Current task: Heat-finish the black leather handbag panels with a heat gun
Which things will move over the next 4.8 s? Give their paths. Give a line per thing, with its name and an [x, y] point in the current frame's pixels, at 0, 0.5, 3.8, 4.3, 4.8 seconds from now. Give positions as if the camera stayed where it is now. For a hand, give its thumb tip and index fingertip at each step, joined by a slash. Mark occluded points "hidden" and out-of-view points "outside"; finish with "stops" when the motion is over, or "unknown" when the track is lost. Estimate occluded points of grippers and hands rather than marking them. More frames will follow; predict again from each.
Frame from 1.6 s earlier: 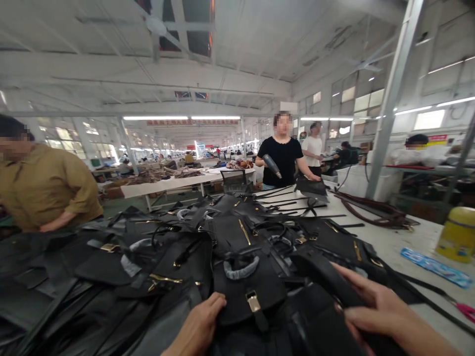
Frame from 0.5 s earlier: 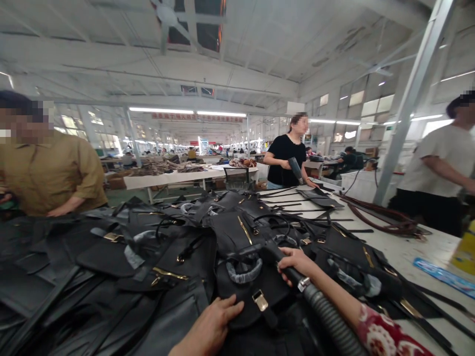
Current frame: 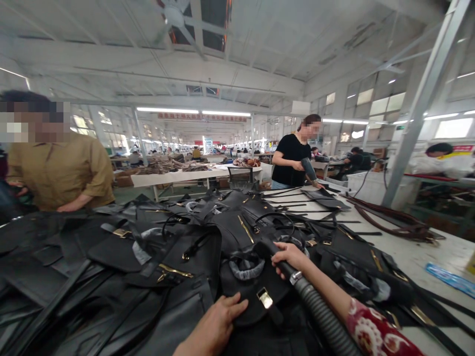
left hand: [226, 325]/[251, 301] [230, 322]/[252, 299] outside outside outside

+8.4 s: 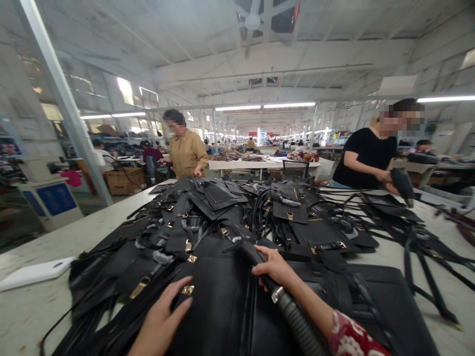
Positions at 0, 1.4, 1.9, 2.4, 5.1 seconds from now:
black heat gun with ribbed hose: [261, 269] outside outside hidden [283, 320]
black leather handbag panel with gold hardware: [256, 302] [272, 334] [266, 331] [277, 330] hidden
left hand: [203, 292]/[202, 274] outside outside outside unknown
right hand: [256, 273]/[254, 246] outside outside unknown

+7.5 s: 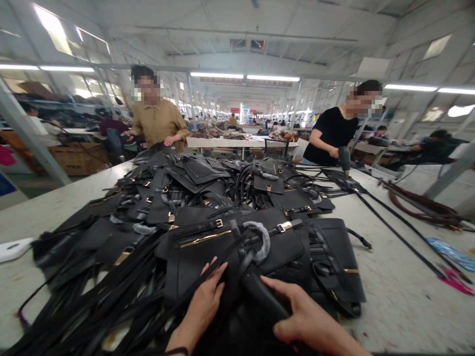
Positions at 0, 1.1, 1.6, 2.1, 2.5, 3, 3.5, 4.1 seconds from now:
black heat gun with ribbed hose: [273, 307] [287, 223] [265, 230] [226, 341] [230, 315] outside [213, 338] [226, 308]
black leather handbag panel with gold hardware: [230, 257] hidden [231, 270] [243, 263] [246, 264] stops
right hand: [280, 337]/[258, 279] [275, 218]/[270, 205] [254, 229]/[258, 206] outside/[219, 314] outside/[217, 288] outside/[195, 339] unknown

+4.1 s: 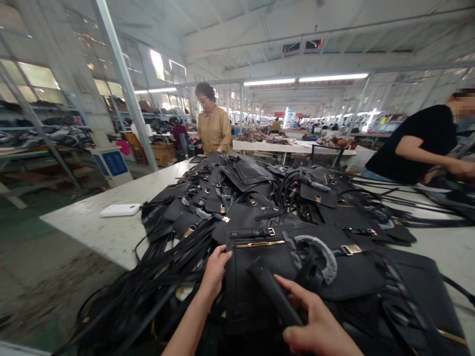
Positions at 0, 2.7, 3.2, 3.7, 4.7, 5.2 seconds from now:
black heat gun with ribbed hose: [281, 300] hidden hidden hidden [381, 279] [369, 241]
black leather handbag panel with gold hardware: [297, 269] [281, 157] [253, 169] stops
black leather handbag panel with gold hardware: hidden [293, 239] [290, 239] [291, 240] [288, 242] [298, 249]
left hand: [234, 256]/[233, 249] [284, 142]/[280, 144] [260, 222]/[257, 211] [259, 263]/[280, 256] [283, 274]/[296, 272] [296, 283]/[311, 281]

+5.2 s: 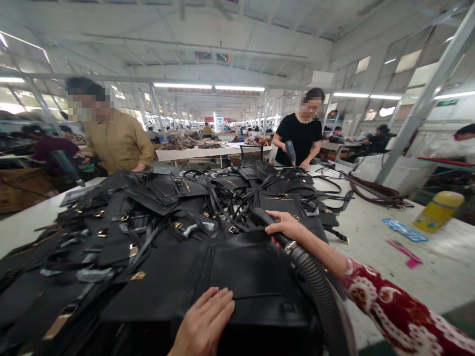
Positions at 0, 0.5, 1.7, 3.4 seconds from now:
black heat gun with ribbed hose: [276, 232] [274, 279] [223, 245] [234, 272]
black leather handbag panel with gold hardware: [217, 277] [236, 283] [226, 297] [224, 301]
left hand: [222, 319]/[237, 305] [222, 333]/[233, 316] [216, 349]/[224, 335] [206, 257]/[208, 247]
right hand: [267, 231]/[264, 212] [271, 288]/[253, 253] [216, 247]/[213, 227] [225, 268]/[222, 242]

